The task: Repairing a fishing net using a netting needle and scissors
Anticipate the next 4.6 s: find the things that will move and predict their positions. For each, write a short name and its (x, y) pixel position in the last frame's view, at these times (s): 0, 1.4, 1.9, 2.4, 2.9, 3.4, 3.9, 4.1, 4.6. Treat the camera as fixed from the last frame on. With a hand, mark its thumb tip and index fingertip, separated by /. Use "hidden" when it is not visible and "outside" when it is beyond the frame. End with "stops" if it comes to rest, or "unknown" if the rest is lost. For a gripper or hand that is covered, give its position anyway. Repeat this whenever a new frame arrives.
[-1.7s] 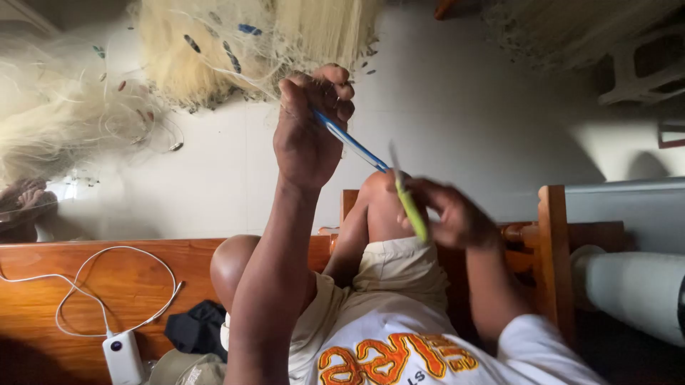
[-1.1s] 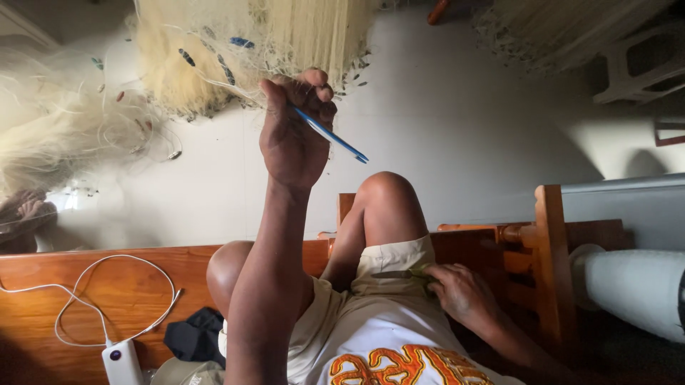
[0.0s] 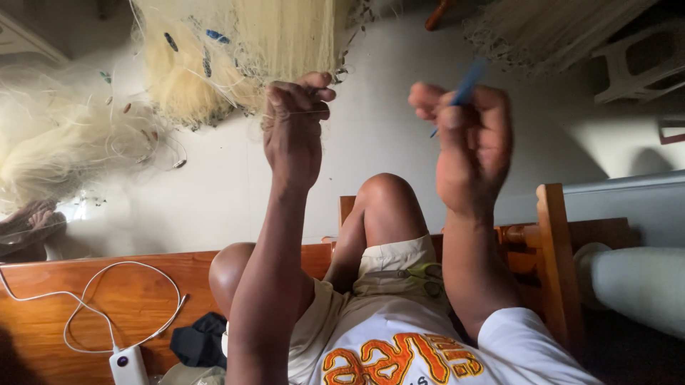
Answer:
blue netting needle: (458, 96) (425, 37) (490, 40) (375, 97) (401, 71) (374, 64) (395, 55) (393, 57) (380, 71)
pale nylon fishing net: (291, 53) (302, 57) (302, 59) (303, 57) (304, 44) (300, 36) (305, 25) (301, 23) (284, 26)
left hand: (273, 93)/(303, 108) (331, 110)/(321, 109) (344, 113)/(333, 119) (336, 113)/(324, 115) (291, 89)/(296, 89) (281, 73)/(293, 91) (321, 74)/(322, 45) (297, 65)/(304, 64) (249, 75)/(269, 90)
right hand: (450, 113)/(452, 100) outside/(426, 23) outside/(507, 10) (340, 130)/(347, 89) (368, 71)/(369, 75) (349, 74)/(351, 77) (369, 64)/(366, 74) (368, 68)/(365, 78) (350, 74)/(349, 78)

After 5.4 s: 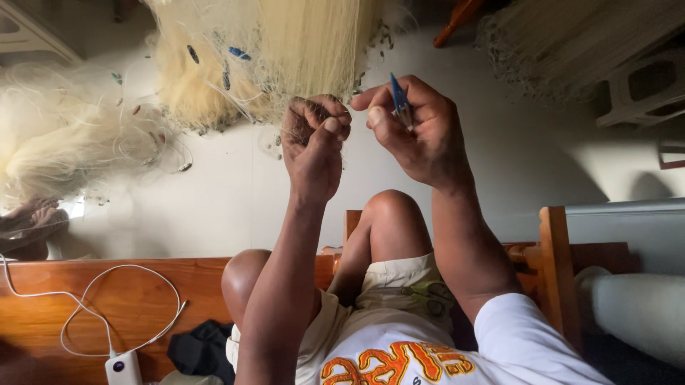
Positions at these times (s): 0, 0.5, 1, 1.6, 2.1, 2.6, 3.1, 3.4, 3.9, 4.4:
blue netting needle: (401, 103) (414, 107) (420, 104) (420, 116) (393, 113) (358, 133) (364, 262) (386, 138) (376, 116) (493, 143)
pale nylon fishing net: (312, 58) (323, 60) (328, 60) (322, 61) (319, 63) (327, 59) (330, 55) (334, 53) (328, 54) (319, 59)
left hand: (336, 121)/(320, 123) (353, 127)/(334, 133) (352, 128)/(337, 134) (353, 129)/(338, 133) (349, 134)/(321, 136) (370, 135)/(348, 130) (363, 121)/(341, 126) (359, 113)/(339, 121) (361, 121)/(337, 128) (354, 123)/(332, 131)
right hand: (372, 109)/(372, 115) (382, 117)/(380, 126) (385, 119)/(384, 126) (388, 126)/(384, 123) (380, 112)/(387, 102) (358, 154)/(342, 122) (365, 288)/(339, 294) (394, 148)/(383, 138) (378, 119)/(371, 102) (467, 155)/(441, 180)

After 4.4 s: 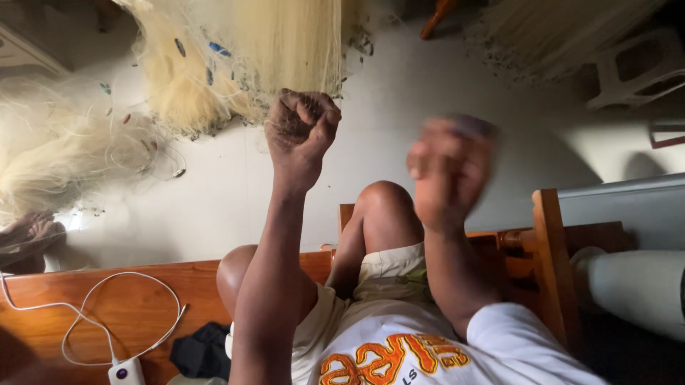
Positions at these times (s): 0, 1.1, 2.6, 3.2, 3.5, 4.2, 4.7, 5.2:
blue netting needle: (469, 126) (423, 227) (345, 112) (405, 122) (411, 186) (383, 187) (362, 98) (354, 109)
pale nylon fishing net: (295, 53) (303, 52) (304, 53) (310, 54) (309, 49) (305, 41) (299, 45) (295, 51)
left hand: (335, 115)/(314, 124) (333, 119)/(305, 119) (317, 120)/(332, 119) (346, 127)/(332, 119) (349, 117)/(326, 117) (342, 102)/(312, 105) (312, 110)/(312, 109) (294, 104)/(320, 118)
right hand: (444, 139)/(421, 166) (402, 216)/(393, 228) (352, 123)/(347, 90) (404, 131)/(399, 116) (387, 196)/(372, 192) (368, 209)/(347, 186) (357, 90)/(350, 88) (349, 118)/(346, 87)

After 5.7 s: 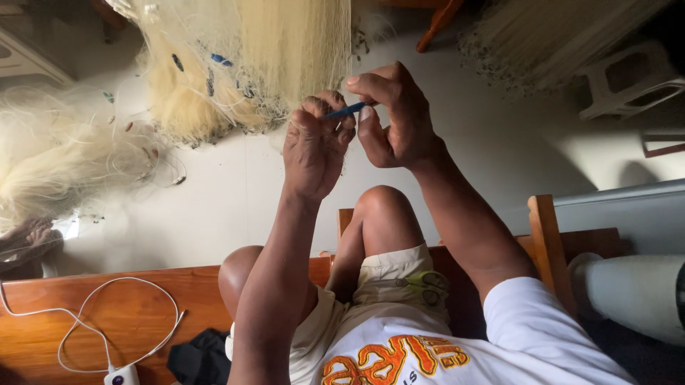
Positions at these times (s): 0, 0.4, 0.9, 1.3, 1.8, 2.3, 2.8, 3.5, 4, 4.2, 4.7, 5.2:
blue netting needle: (349, 109) (347, 126) (387, 139) (440, 150) (372, 178) (376, 100) (338, 91) (342, 85) (343, 85) (339, 76) (470, 83) (385, 92)
pale nylon fishing net: (300, 58) (303, 53) (313, 52) (319, 53) (309, 44) (300, 44) (300, 42) (302, 39) (302, 42) (299, 44) stops
left hand: (298, 111)/(324, 127) (306, 114)/(329, 119) (347, 114)/(328, 114) (341, 104)/(320, 109) (301, 89)/(307, 84) (269, 96)/(282, 96) (285, 94)/(295, 94) (290, 93)/(303, 93) (291, 98)/(309, 99) (304, 98)/(318, 105) (305, 95)/(316, 102) (312, 95)/(294, 103)
right hand: (368, 108)/(354, 85) (348, 149)/(348, 147) (360, 138)/(356, 143) (402, 148)/(385, 148) (344, 188)/(334, 172) (388, 103)/(361, 91) (349, 93)/(337, 84) (355, 83)/(342, 77) (353, 85)/(346, 79) (354, 86)/(350, 60) (479, 70)/(472, 69) (402, 152)/(392, 164)

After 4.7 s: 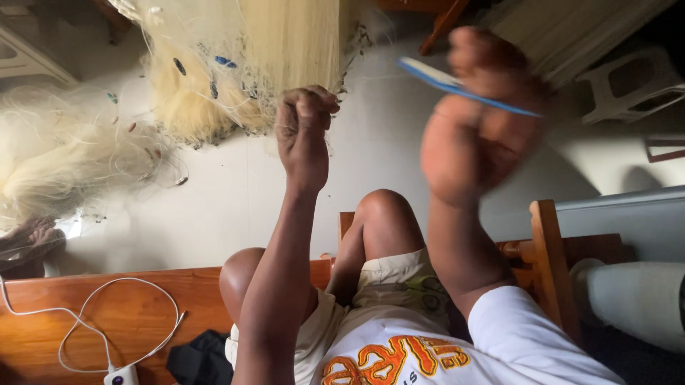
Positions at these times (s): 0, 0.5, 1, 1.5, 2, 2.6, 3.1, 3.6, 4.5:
blue netting needle: (467, 92) (383, 99) (328, 104) (332, 88) (438, 216) (349, 228) (384, 192) (365, 277) (337, 82)
left hand: (305, 100)/(315, 107) (312, 100)/(294, 108) (285, 106)/(294, 108) (304, 106)/(309, 116) (298, 122)/(299, 119) (300, 133)/(298, 132) (323, 128)/(308, 131) (304, 110)/(296, 120) (290, 89)/(296, 100)
right hand: (476, 80)/(468, 78) (400, 159)/(390, 170) (340, 101)/(328, 93) (342, 96)/(333, 71) (447, 230)/(437, 210) (354, 237)/(341, 225) (388, 199)/(382, 198) (396, 231)/(388, 225) (335, 84)/(333, 67)

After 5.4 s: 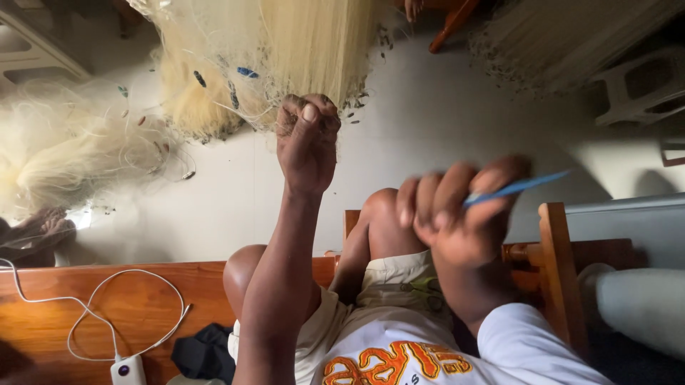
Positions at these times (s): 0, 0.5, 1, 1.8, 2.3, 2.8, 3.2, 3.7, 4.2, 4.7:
blue netting needle: (503, 191) (377, 188) (385, 123) (343, 84) (405, 143) (464, 200) (466, 164) (390, 157) (351, 137) (332, 128)
pale nylon fishing net: (317, 58) (315, 57) (307, 50) (297, 49) (306, 49) (319, 58) (332, 59) (336, 56) (327, 49) (315, 45)
left hand: (312, 111)/(307, 121) (336, 111)/(320, 120) (297, 89)/(299, 109) (315, 88)/(314, 102) (329, 93)/(330, 110) (336, 107)/(325, 116) (363, 111)/(336, 117) (357, 159)/(331, 122) (314, 107)/(330, 104) (288, 89)/(304, 99)
right hand: (493, 205)/(477, 188) (380, 204)/(373, 206) (385, 127)/(363, 128) (341, 81)/(348, 72) (358, 158)/(347, 146) (471, 209)/(450, 194) (459, 182)/(444, 179) (396, 168)/(386, 166) (395, 141)/(414, 104) (437, 299)/(436, 289)

